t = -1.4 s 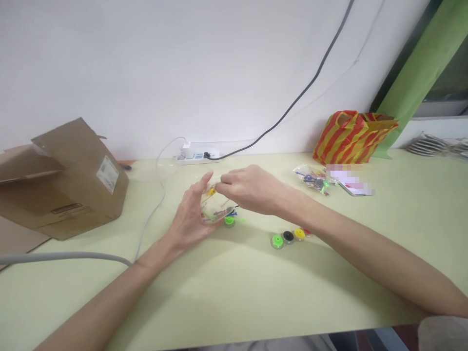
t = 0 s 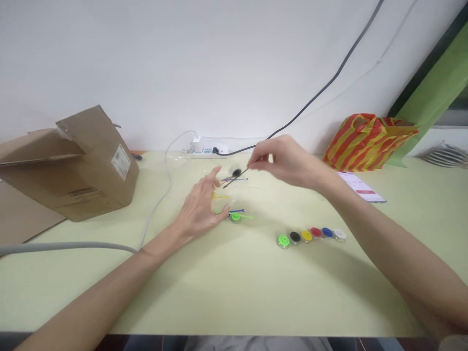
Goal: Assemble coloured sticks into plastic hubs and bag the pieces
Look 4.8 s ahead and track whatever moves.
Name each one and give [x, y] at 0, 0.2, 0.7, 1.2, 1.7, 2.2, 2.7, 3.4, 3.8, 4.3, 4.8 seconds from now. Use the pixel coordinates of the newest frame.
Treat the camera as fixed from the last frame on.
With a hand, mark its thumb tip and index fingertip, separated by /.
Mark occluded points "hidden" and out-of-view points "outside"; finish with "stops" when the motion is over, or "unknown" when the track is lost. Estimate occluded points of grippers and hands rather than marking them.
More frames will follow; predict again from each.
clear plastic zip bag: [217, 198] [220, 198] [219, 199] [218, 194] [221, 198] [222, 198] [216, 200] [220, 202] [222, 202] [222, 193] [222, 183]
black hub with stick: [237, 174] [224, 184] [213, 196] [212, 199] [215, 205] [215, 206] hidden hidden hidden hidden hidden
blue hub with stick: [233, 212] [233, 212] [233, 212] [227, 213] [252, 161] [226, 199] [214, 205] [218, 203] [221, 204] [229, 190] [216, 191]
left hand: [227, 205]/[221, 168] [230, 207]/[222, 167] [229, 206]/[222, 166] [224, 199]/[217, 162] [229, 206]/[218, 165] [230, 209]/[220, 165] [228, 207]/[219, 164] [228, 206]/[224, 168] [233, 210]/[231, 169] [231, 203]/[211, 159] [224, 200]/[208, 161]
right hand: [255, 164]/[253, 171] [243, 179]/[242, 188] [238, 180]/[231, 189] [245, 208]/[245, 212] [271, 158]/[266, 165] [246, 187]/[245, 196] [218, 205]/[219, 208] [226, 204]/[227, 203] [231, 205]/[226, 206] [229, 182]/[212, 181] [260, 159]/[252, 164]

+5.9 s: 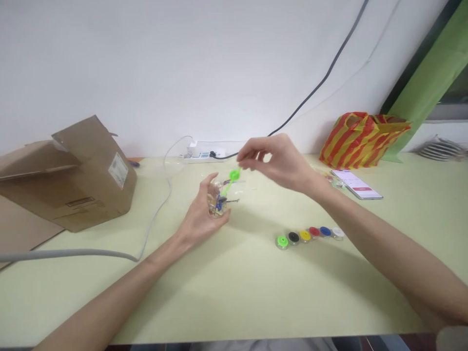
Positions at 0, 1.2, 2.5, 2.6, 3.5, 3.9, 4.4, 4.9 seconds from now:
clear plastic zip bag: [222, 198] [240, 207] [227, 211] [227, 211] [221, 214] [213, 220] [231, 210] [230, 209]
green hub with stick: [235, 175] [235, 205] [219, 214] [219, 214] [212, 216] [206, 221] [221, 211] [222, 211]
left hand: [229, 210]/[218, 174] [237, 214]/[221, 172] [217, 187]/[222, 193] [216, 186]/[221, 193] [204, 187]/[207, 189] [212, 190]/[208, 179] [216, 190]/[216, 182] [210, 185]/[213, 181]
right hand: [241, 163]/[242, 166] [241, 176]/[222, 171] [237, 177]/[237, 183] [237, 174]/[237, 181] [240, 181]/[234, 188] [233, 201]/[224, 190] [237, 179]/[228, 177] [242, 178]/[234, 181]

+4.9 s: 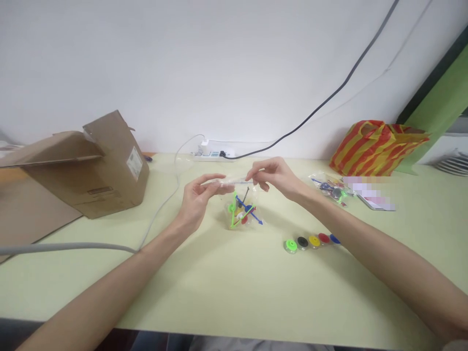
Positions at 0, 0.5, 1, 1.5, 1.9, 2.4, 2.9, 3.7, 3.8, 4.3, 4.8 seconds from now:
clear plastic zip bag: [242, 207] [230, 211] [227, 218] [240, 219] [276, 166] [346, 163] [339, 185] stops
green hub with stick: [234, 208] [222, 212] [220, 218] [230, 217] [260, 167] hidden hidden hidden hidden hidden hidden
green round hub: [291, 246] [291, 246] [291, 246] [291, 246] [291, 246] [291, 246] [291, 246] [291, 246] [291, 246] [260, 219] [259, 221]
black plastic stick: hidden hidden hidden hidden hidden [247, 176] [247, 176] [247, 176] [247, 176] [247, 176] [234, 180]
left hand: [224, 182]/[226, 178] [230, 188]/[217, 184] [234, 190]/[227, 179] [235, 191]/[237, 190] [228, 184]/[227, 191] [233, 188]/[231, 193] [235, 191]/[232, 195] [275, 236]/[286, 227] [288, 245]/[297, 232] [262, 220]/[260, 221] [259, 223]/[256, 227]
right hand: [254, 178]/[246, 180] [246, 182]/[246, 194] [231, 199]/[245, 201] [248, 195]/[256, 200] [286, 150]/[286, 155] [339, 147]/[341, 149] [325, 168]/[320, 165] [298, 175]/[289, 170] [294, 178]/[286, 172] [280, 175]/[271, 175] [242, 178]/[237, 177]

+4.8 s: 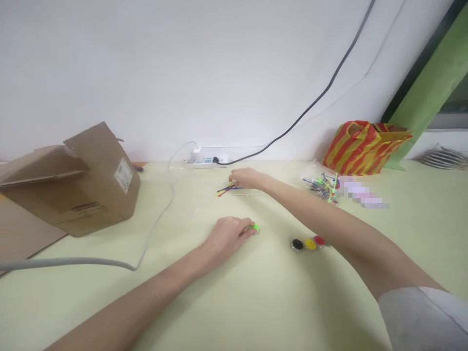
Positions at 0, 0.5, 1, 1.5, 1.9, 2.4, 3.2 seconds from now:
clear plastic zip bag: [328, 185] [328, 185] [328, 185] [328, 185] [319, 179] [322, 180] [312, 180]
black plastic stick: [228, 186] [237, 183] [252, 183] [256, 180] stops
left hand: [255, 230]/[252, 234] [256, 231]/[250, 237] [257, 229]/[253, 233] [258, 229]/[255, 227] [256, 229]/[253, 226] [255, 229]/[253, 227] [257, 225]/[253, 215]
right hand: [237, 184]/[232, 183] [249, 180]/[247, 183] [264, 177]/[260, 179] [359, 175]/[346, 172] [324, 194]/[329, 171] [329, 190]/[330, 174] [320, 192]/[322, 175]

